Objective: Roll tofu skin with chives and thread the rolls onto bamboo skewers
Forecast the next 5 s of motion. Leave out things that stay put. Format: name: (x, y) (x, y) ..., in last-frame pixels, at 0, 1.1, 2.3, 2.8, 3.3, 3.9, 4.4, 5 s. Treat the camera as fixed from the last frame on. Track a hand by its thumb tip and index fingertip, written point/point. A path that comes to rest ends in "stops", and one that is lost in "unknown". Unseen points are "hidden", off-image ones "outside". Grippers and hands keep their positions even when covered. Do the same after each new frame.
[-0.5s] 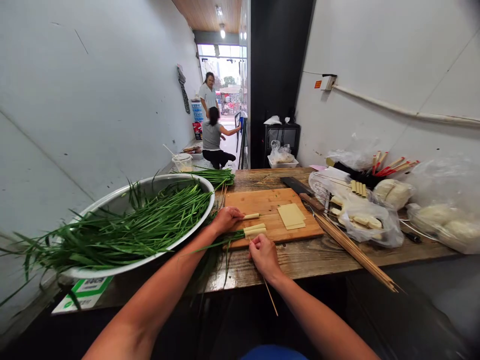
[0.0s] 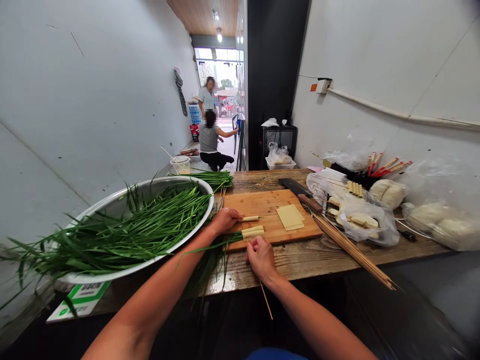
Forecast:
bamboo skewer with tofu-chive rolls: (253, 233) (250, 232) (249, 227) (249, 227) (248, 223) (261, 202) (272, 194) (272, 194)
tofu skin roll with chives: (249, 219) (249, 217) (249, 217) (249, 218) (248, 215) (261, 196) (270, 191) (270, 191)
left hand: (240, 219)/(244, 220) (240, 218)/(245, 219) (240, 218)/(244, 219) (239, 216)/(243, 217) (236, 239)/(242, 232) (231, 217)/(234, 213) (240, 218)/(242, 216) (240, 233)/(243, 230)
right hand: (250, 245)/(248, 249) (247, 244)/(243, 246) (245, 236)/(244, 235) (242, 244)/(246, 242) (247, 255)/(247, 257) (265, 228)/(263, 228) (293, 211)/(291, 209) (287, 207)/(286, 211)

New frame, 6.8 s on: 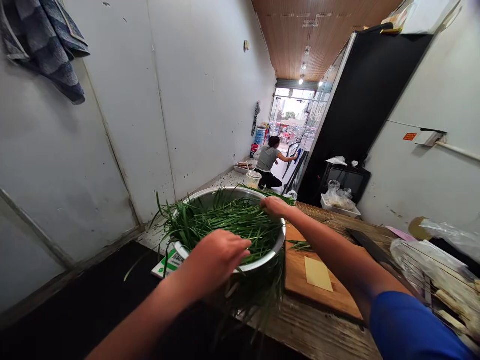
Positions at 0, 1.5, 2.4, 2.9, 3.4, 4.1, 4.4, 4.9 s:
small bunch of chives: hidden outside outside (418, 349) (399, 327) (415, 310) (402, 306) (370, 296)
right hand: (265, 210)/(262, 210) outside outside/(450, 337) outside/(428, 351) (397, 323)/(398, 330) (424, 323)/(431, 336) (427, 311)/(410, 314) (392, 304)/(379, 276)

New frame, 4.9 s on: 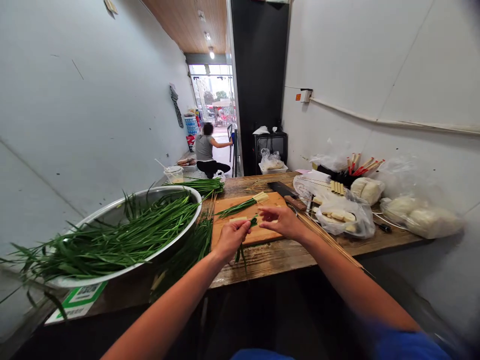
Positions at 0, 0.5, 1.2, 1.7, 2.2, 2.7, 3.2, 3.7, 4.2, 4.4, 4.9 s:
small bunch of chives: (246, 230) (237, 228) (218, 233) (219, 233) (222, 232) (218, 233) (212, 235) (210, 235) stops
left hand: (254, 222)/(253, 231) (251, 219)/(247, 229) (238, 226)/(241, 228) (238, 228)/(242, 231) stops
right hand: (257, 227)/(255, 214) (252, 222)/(253, 225) (244, 226)/(248, 228) (246, 229)/(246, 232) (250, 224)/(249, 226) (246, 228)/(247, 232) (246, 227)/(250, 231) (246, 232)/(246, 231) (244, 234)/(246, 235) (244, 233)/(246, 236) (244, 236)/(244, 232)

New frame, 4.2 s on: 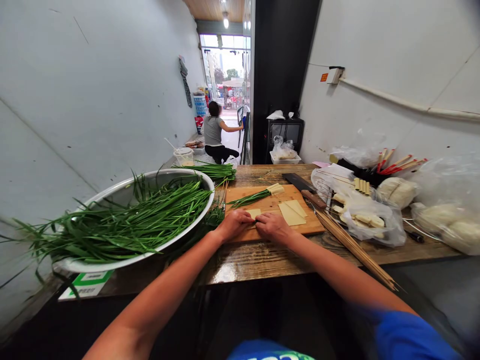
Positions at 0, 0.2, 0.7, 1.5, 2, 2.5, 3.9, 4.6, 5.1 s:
right hand: (258, 227)/(259, 228) (258, 226)/(259, 229) (258, 229)/(257, 225) (259, 220)/(258, 223) (260, 219)/(258, 222) (262, 211)/(260, 214) (255, 223)/(259, 228) (255, 222)/(254, 224) (252, 223)/(256, 225)

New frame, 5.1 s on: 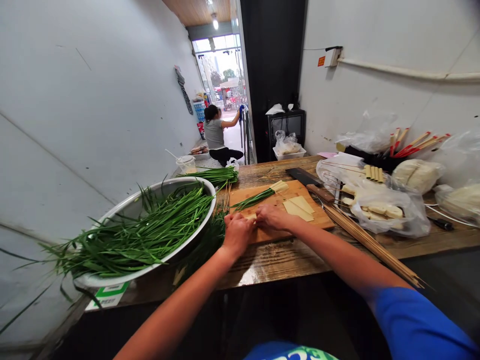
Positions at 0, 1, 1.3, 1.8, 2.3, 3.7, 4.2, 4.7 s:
bamboo skewer with tofu-chive rolls: (279, 187) (279, 187) (279, 187) (279, 187) (279, 187) (279, 187) (280, 179) (273, 228)
right hand: (256, 224)/(262, 226) (259, 225)/(262, 225) (257, 223)/(261, 223) (255, 223)/(258, 224) (254, 219)/(256, 220) (259, 207)/(260, 208) (284, 185)/(284, 186) (275, 239)/(278, 242)

